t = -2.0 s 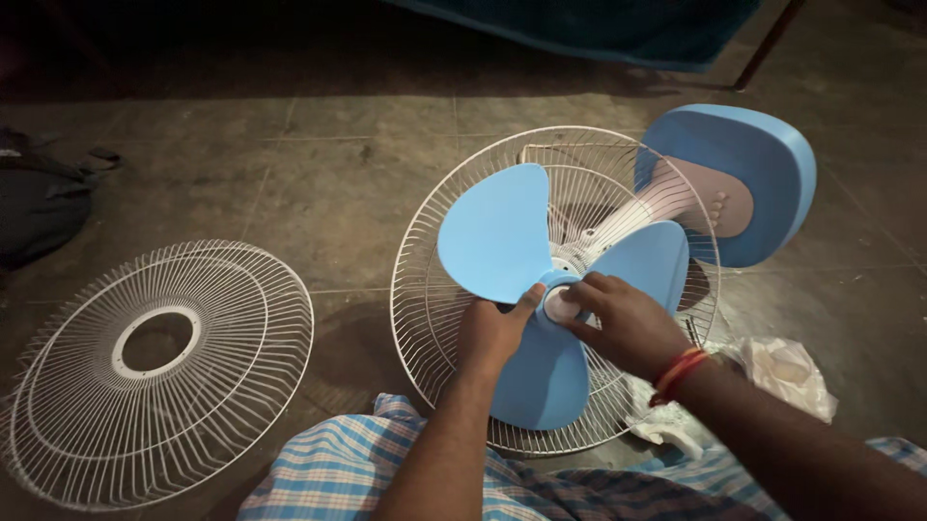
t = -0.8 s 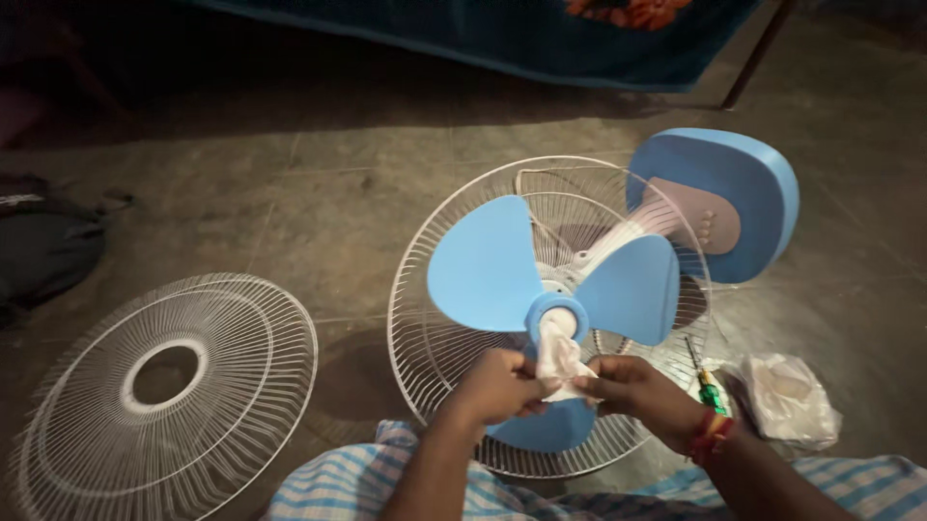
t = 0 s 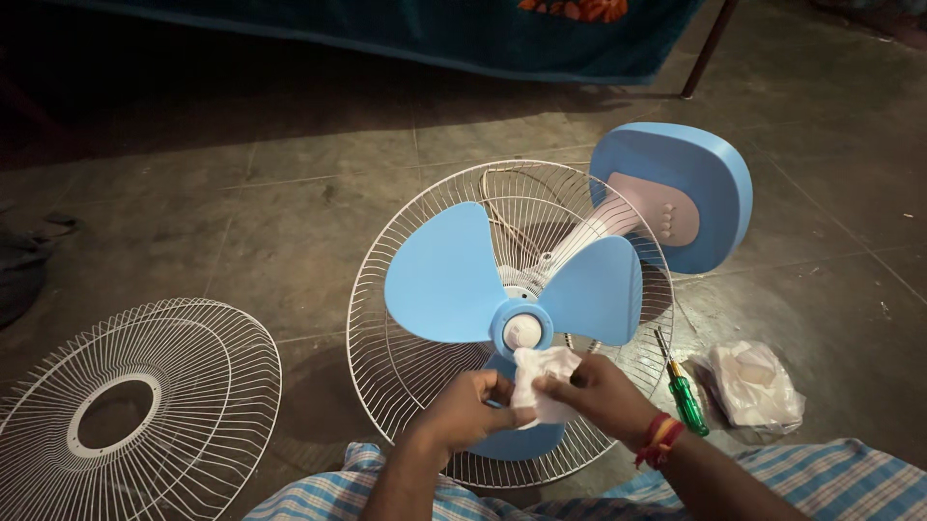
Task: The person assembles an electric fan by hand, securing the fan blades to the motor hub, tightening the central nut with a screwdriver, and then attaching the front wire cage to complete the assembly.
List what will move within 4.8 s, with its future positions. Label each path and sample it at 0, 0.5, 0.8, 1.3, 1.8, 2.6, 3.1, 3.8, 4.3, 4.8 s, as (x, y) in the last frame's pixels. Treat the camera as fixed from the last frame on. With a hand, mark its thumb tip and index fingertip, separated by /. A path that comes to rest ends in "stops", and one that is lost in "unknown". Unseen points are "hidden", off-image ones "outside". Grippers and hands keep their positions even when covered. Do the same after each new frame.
small white tissue: (543, 382) (604, 315) (544, 317) (564, 292) (574, 295) (598, 231) (558, 370) (529, 369) (605, 352) (584, 353)
left hand: (530, 419)/(521, 407) (485, 354)/(469, 366) (512, 348)/(497, 348) (512, 346)/(503, 342) (513, 344)/(506, 338) (514, 345)/(507, 340) (513, 352)/(515, 366) (505, 345)/(509, 352) (514, 346)/(513, 344) (502, 346)/(506, 355)
right hand: (541, 385)/(536, 380) (615, 312)/(619, 306) (554, 337)/(545, 304) (564, 329)/(563, 288) (570, 304)/(570, 298) (597, 234)/(603, 230) (560, 356)/(567, 351) (542, 378)/(533, 368) (607, 340)/(601, 331) (585, 340)/(576, 332)

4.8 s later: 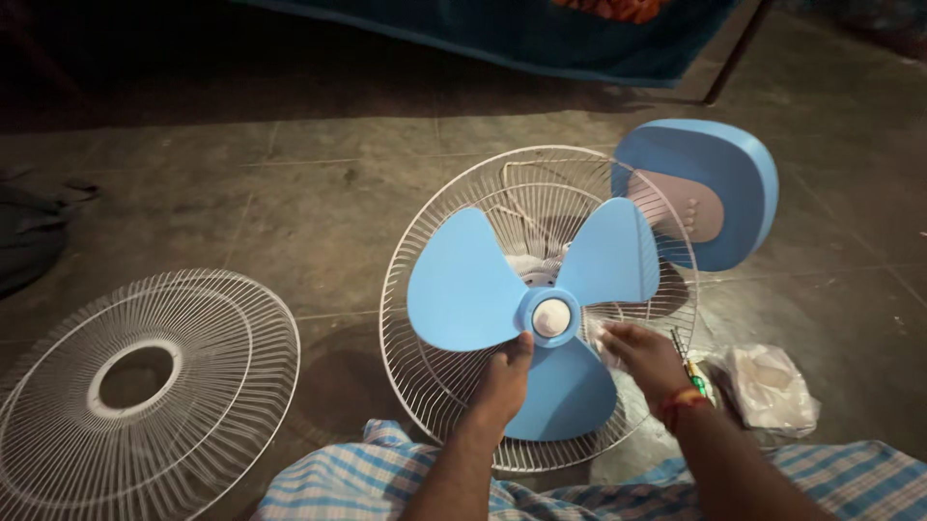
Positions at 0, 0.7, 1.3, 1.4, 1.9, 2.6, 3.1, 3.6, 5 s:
small white tissue: (608, 344) (604, 346) (599, 348) (574, 352) (572, 360) (606, 341) (485, 297) (462, 247) (509, 298)
left hand: (528, 332)/(528, 342) (538, 327)/(532, 344) (533, 333)/(528, 338) (533, 330)/(522, 354) (531, 331)/(545, 346) (507, 320)/(510, 339) (416, 319)/(456, 305) (401, 323)/(438, 296) (410, 314)/(441, 289)
right hand: (608, 332)/(599, 323) (606, 350)/(594, 396) (611, 358)/(610, 344) (576, 357)/(579, 348) (580, 366)/(582, 354) (596, 346)/(607, 332) (491, 313)/(486, 304) (469, 256)/(464, 254) (525, 317)/(505, 303)

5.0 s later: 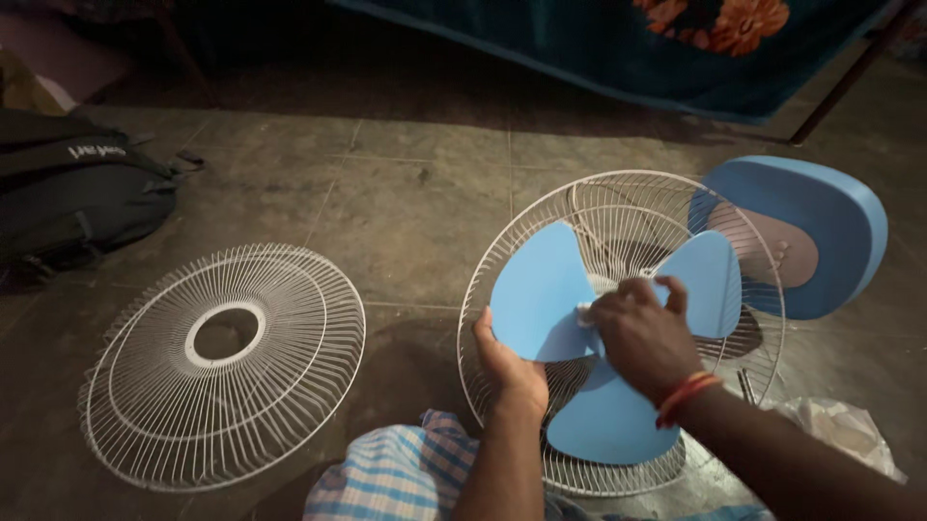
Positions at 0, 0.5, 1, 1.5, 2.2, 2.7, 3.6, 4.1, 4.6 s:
blue three-blade fan propeller: (616, 331) (628, 332) (637, 336) (628, 334) (629, 333) (624, 331) (631, 332) (634, 331) (640, 333)
small white tissue: (585, 313) (726, 281) (670, 344) (647, 326) (646, 342) (599, 316) (651, 366) (576, 445) (618, 437)
left hand: (482, 316)/(512, 297) (642, 359)/(583, 346) (636, 358)/(607, 377) (627, 346)/(592, 353) (621, 344)/(594, 353) (616, 355)/(602, 351) (616, 339)/(610, 338) (620, 337)/(613, 336) (620, 335)/(606, 330)
right hand: (602, 333)/(580, 317) (727, 294)/(731, 280) (681, 341)/(679, 334) (662, 341)/(652, 326) (661, 345)/(654, 329) (618, 329)/(603, 315) (648, 369)/(673, 367) (585, 452)/(594, 440) (623, 443)/(625, 442)

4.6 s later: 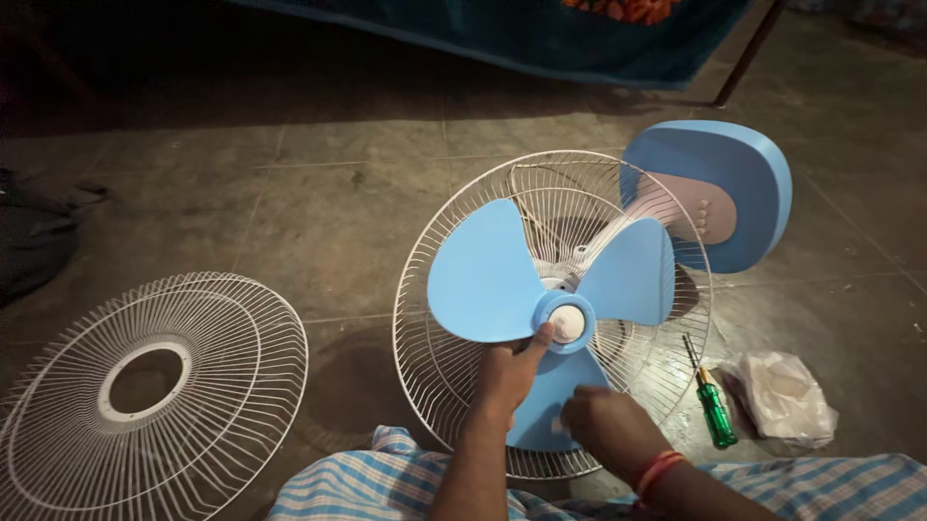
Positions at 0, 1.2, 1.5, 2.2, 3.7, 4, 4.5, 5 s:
small white tissue: (562, 424) (659, 347) (613, 348) (459, 352) (444, 431) (417, 373) (450, 460) (610, 298)
left hand: (547, 326)/(538, 320) (551, 328)/(533, 341) (555, 323)/(544, 322) (416, 333)/(384, 347) (401, 301)/(391, 330) (396, 284)/(389, 305) (389, 284)/(386, 297) (496, 305)/(438, 268)
right hand: (567, 429)/(569, 428) (668, 373)/(657, 371) (680, 377)/(672, 381) (480, 373)/(463, 351) (456, 441)/(449, 436) (432, 385)/(428, 382) (463, 455)/(454, 453) (603, 307)/(610, 293)

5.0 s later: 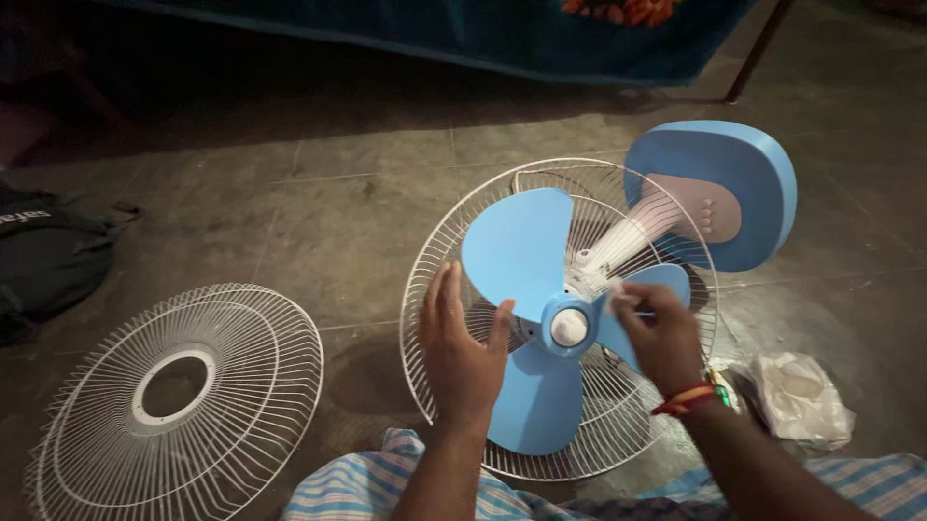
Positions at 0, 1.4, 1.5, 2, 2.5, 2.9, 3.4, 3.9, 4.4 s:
small white tissue: (616, 294) (699, 437) stops
left hand: (505, 303)/(449, 270) (554, 335)/(527, 333) (552, 333)/(529, 331) (549, 329)/(535, 339) (550, 329)/(534, 337) (550, 324)/(537, 339) stops
right hand: (610, 303)/(617, 290) (656, 349)/(680, 334) (607, 326)/(635, 311) (559, 334)/(582, 317) (588, 348)/(566, 330) (576, 310)/(595, 317) (566, 333)/(580, 323) (568, 327)/(584, 304) (559, 326)/(582, 319)

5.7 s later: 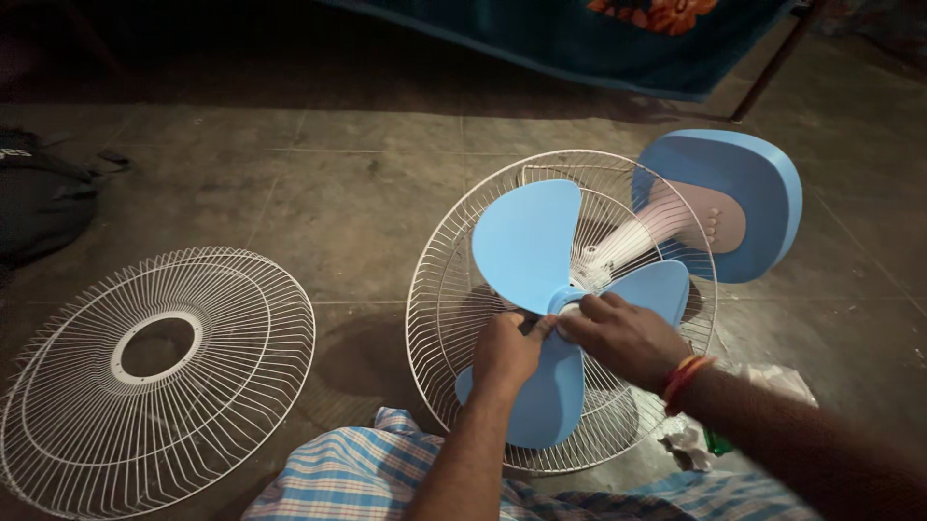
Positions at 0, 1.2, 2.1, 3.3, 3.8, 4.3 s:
green-handled screwdriver: (714, 427) (714, 427) (790, 318) (664, 350) (679, 352) (681, 347)
right hand: (577, 342)/(560, 322) (624, 320)/(628, 306) (784, 309)/(774, 312) (619, 384)/(610, 338) (634, 384)/(632, 354) (627, 365)/(625, 352)

